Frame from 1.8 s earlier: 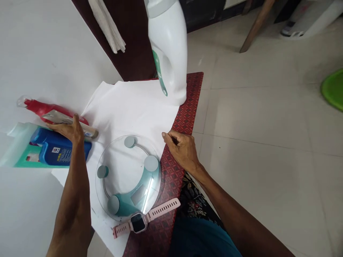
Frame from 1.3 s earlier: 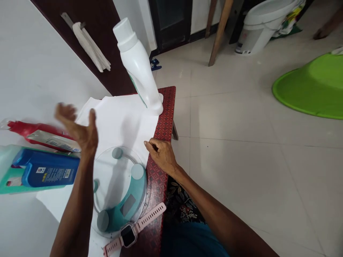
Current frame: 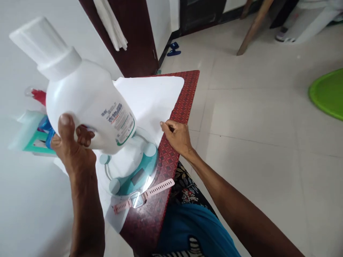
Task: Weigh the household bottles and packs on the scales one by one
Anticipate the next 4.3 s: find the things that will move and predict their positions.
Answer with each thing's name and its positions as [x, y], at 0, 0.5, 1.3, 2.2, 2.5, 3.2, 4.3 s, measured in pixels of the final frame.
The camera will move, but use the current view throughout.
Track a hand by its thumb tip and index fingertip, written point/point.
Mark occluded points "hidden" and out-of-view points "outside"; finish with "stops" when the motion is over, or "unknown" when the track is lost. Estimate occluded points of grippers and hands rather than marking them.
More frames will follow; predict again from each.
white detergent jug: [88, 104] [86, 148] [36, 161] [51, 165] stops
beige squeeze tube: [69, 114] [69, 114] [69, 114] [69, 114] [69, 114] [68, 127] [85, 145]
left hand: [67, 112]/[69, 134] [66, 170]/[80, 182] [20, 188]/[40, 200] [46, 174]/[50, 180] [80, 187]/[82, 184] [99, 169]/[99, 159] [96, 167]/[101, 161]
right hand: [161, 123]/[167, 134] [157, 127]/[161, 136] [157, 127]/[161, 136] [120, 123]/[129, 125] [87, 130]/[92, 116] [90, 138]/[98, 134] [110, 158]/[116, 151]

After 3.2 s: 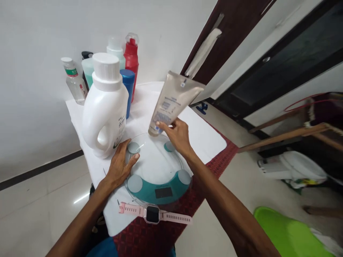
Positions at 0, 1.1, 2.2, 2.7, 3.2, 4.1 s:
beige squeeze tube: [173, 102] [194, 140] [249, 129] stops
blue shampoo bottle: [128, 89] [128, 89] [128, 89] [128, 89] [131, 83] [186, 143]
right hand: [157, 122]/[159, 122] [165, 157]/[168, 153] [227, 148]/[245, 154] [122, 97]/[131, 89] [119, 98]/[122, 92] [182, 145]/[191, 131]

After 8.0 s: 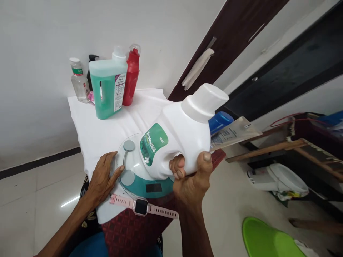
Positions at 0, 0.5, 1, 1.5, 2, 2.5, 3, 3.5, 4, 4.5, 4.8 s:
white detergent jug: [177, 137] [174, 134] [174, 133] [204, 101] [205, 107] stops
translucent jug of green liquid: [109, 86] [109, 86] [109, 86] [109, 86] [109, 86] [109, 86] [109, 86] [111, 84] [149, 100] [181, 139] [196, 143]
left hand: [122, 165]/[118, 153] [149, 169]/[144, 154] [207, 157]/[187, 167] [222, 93]/[199, 108] [209, 94]/[200, 110] [171, 98]/[163, 100] [109, 73]/[93, 68] [113, 73]/[104, 83] [147, 95]/[128, 104] [182, 144]/[157, 152] [202, 153]/[167, 141]
right hand: [204, 147]/[180, 165] [229, 170]/[205, 167] [204, 159]/[194, 167] [205, 160]/[201, 169] [202, 160]/[200, 169] [207, 161]/[200, 170] [210, 160]/[197, 168] [202, 156]/[195, 166] [202, 157]/[196, 166] [206, 158]/[200, 168] [208, 159]/[202, 168]

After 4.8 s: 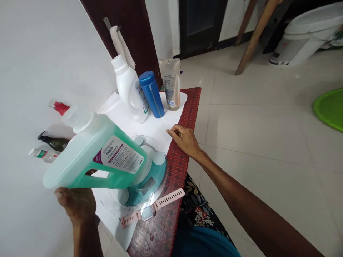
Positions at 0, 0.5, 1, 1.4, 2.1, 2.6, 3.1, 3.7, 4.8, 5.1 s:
translucent jug of green liquid: [102, 153] [90, 127] [114, 105] stops
red detergent jug: [61, 108] [61, 108] [61, 108] [61, 108] [75, 122] [76, 142] [80, 151] [99, 154] [149, 97] [157, 103]
left hand: [64, 183]/[81, 173] [68, 134]/[76, 149] [99, 99]/[105, 110] [98, 107]/[103, 112] [74, 118]/[83, 127] [71, 143]/[77, 156] [68, 167]/[77, 184] [85, 177]/[98, 183] [124, 99]/[127, 117] [134, 101]/[139, 116]
right hand: [165, 129]/[173, 137] [166, 128]/[173, 137] [167, 129]/[174, 138] [164, 131]/[173, 139] [165, 133]/[172, 139] [164, 132]/[172, 139] [164, 131]/[173, 139] [168, 127]/[171, 137] [184, 126]/[186, 111] [175, 126]/[179, 111]

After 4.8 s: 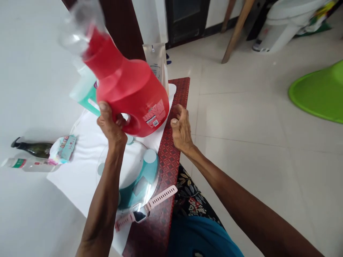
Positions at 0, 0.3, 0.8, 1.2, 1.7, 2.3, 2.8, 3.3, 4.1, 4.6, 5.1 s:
red detergent jug: [130, 91] [142, 97] stops
colourful wet wipes pack: [63, 149] [63, 149] [63, 149] [63, 149] [65, 150] [63, 163] [118, 173] [121, 171] [94, 123] [97, 126] [97, 126]
left hand: [98, 97]/[109, 116] [116, 97]/[124, 113] [83, 125]/[93, 130] [45, 168]/[41, 176] [69, 156]/[53, 157] [63, 170]/[62, 170] [118, 187]/[108, 168] [125, 184]/[113, 163] [94, 121]/[90, 126] [56, 147]/[31, 156] [48, 162]/[38, 167]
right hand: [173, 122]/[174, 104] [163, 122]/[167, 105] [160, 122]/[164, 111] [159, 125]/[167, 112] [161, 124]/[165, 113] [160, 124]/[164, 114] [159, 123]/[164, 114] [164, 119]/[166, 111] [163, 122]/[166, 116] unknown

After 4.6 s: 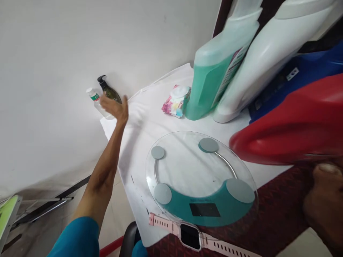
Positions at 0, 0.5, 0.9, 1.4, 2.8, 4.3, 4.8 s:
clear bottle with green label: [98, 102] [101, 103] [115, 116] [190, 154] [229, 101] stops
dark green pump bottle: [110, 91] [110, 91] [110, 91] [110, 91] [110, 91] [129, 110] hidden
left hand: [125, 97]/[105, 93] [109, 106]/[101, 105] [132, 126]/[124, 123] [209, 175]/[189, 150] [234, 116]/[219, 103] [145, 125]/[132, 112] unknown

